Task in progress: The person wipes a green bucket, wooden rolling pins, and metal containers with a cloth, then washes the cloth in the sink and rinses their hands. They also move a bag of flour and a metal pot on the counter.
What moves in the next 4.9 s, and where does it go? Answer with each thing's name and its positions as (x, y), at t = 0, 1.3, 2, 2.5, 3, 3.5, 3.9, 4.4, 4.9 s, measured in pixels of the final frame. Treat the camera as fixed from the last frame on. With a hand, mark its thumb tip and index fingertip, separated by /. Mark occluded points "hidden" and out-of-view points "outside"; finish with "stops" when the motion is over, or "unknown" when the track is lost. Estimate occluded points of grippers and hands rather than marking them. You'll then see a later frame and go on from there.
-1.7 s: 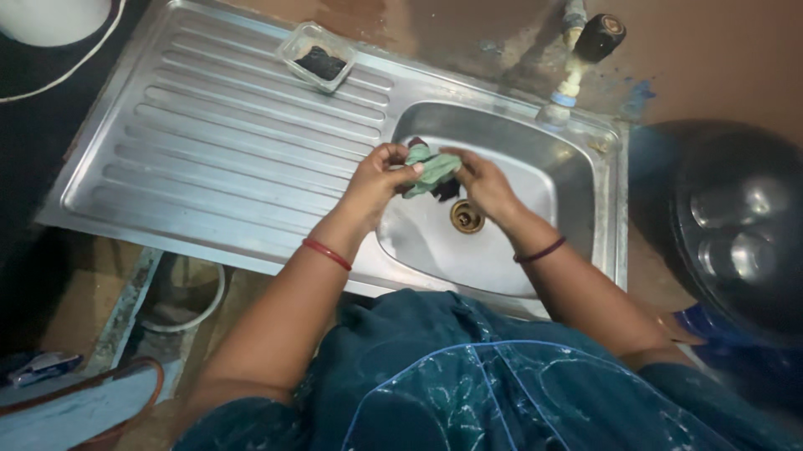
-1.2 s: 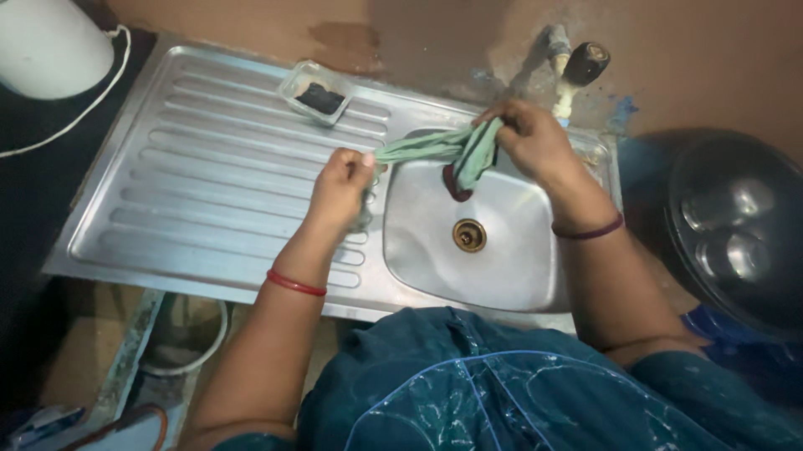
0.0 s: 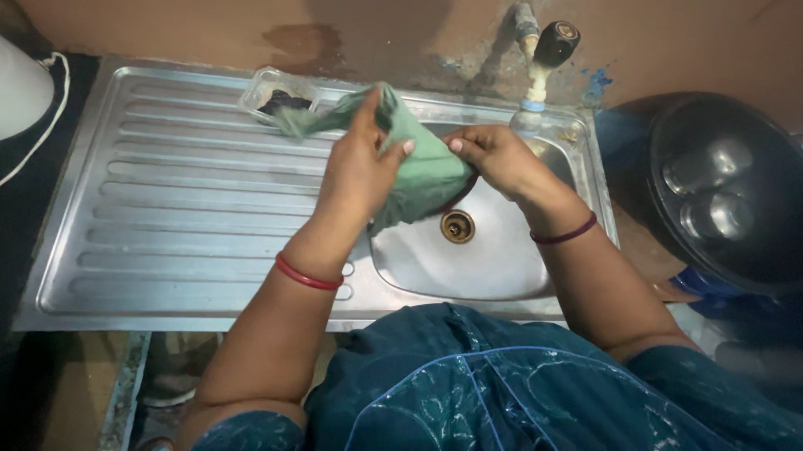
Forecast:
green cloth: (412, 163) (205, 132) (188, 237) stops
left hand: (408, 150)/(373, 87) (189, 80)/(164, 91) (446, 164)/(446, 170) (505, 166)/(499, 173) (470, 131)/(478, 145) (471, 137)/(476, 149) (473, 148)/(480, 151) (504, 158)/(507, 164) (516, 164)/(500, 172)
right hand: (452, 145)/(442, 148) (421, 139)/(416, 126) unknown

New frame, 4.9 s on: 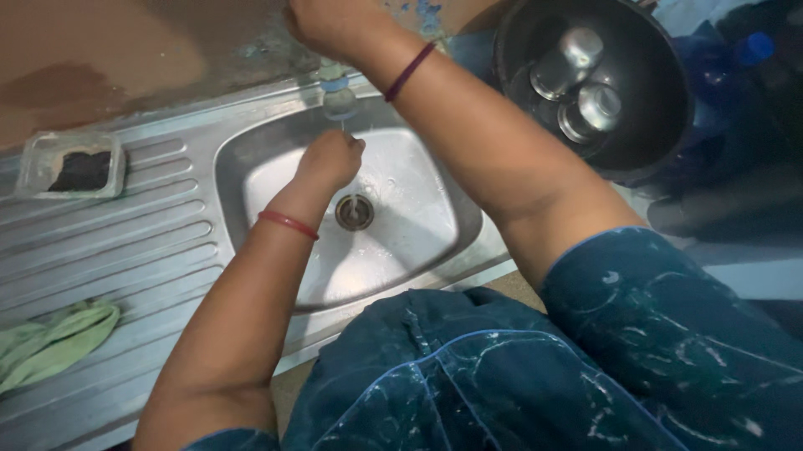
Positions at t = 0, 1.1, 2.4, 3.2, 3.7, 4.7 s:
tall steel pot: (566, 63) (566, 63) (581, 57) (589, 27) (681, 106) outside
short steel pot with flared rim: (590, 111) (590, 111) (669, 72) (704, 87) outside outside
left hand: (361, 142)/(353, 154) (361, 193)/(356, 174) (597, 83)/(596, 23) (594, 43)/outside (679, 86)/(660, 83) outside
right hand: (291, 9)/(301, 6) (417, 180)/(401, 159) (677, 72)/(693, 58) (743, 79)/(698, 75) outside outside

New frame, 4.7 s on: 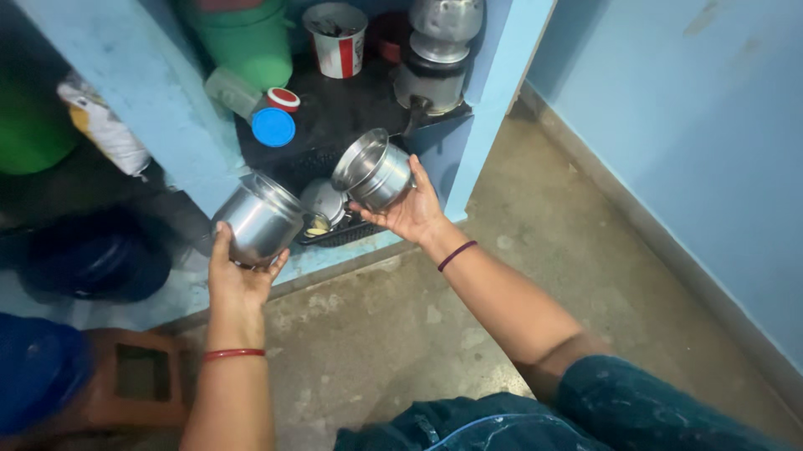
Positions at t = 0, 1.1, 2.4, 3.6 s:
tall steel pot: (260, 220) (317, 201) (323, 208) hidden
short steel pot with flared rim: (375, 172) (367, 183) (351, 203) hidden
left hand: (220, 225)/(240, 226) (312, 205)/(292, 229) (322, 229)/(310, 219) outside
right hand: (417, 154)/(365, 167) (370, 170)/(372, 181) (346, 207)/(351, 193) (87, 356)/(88, 364)

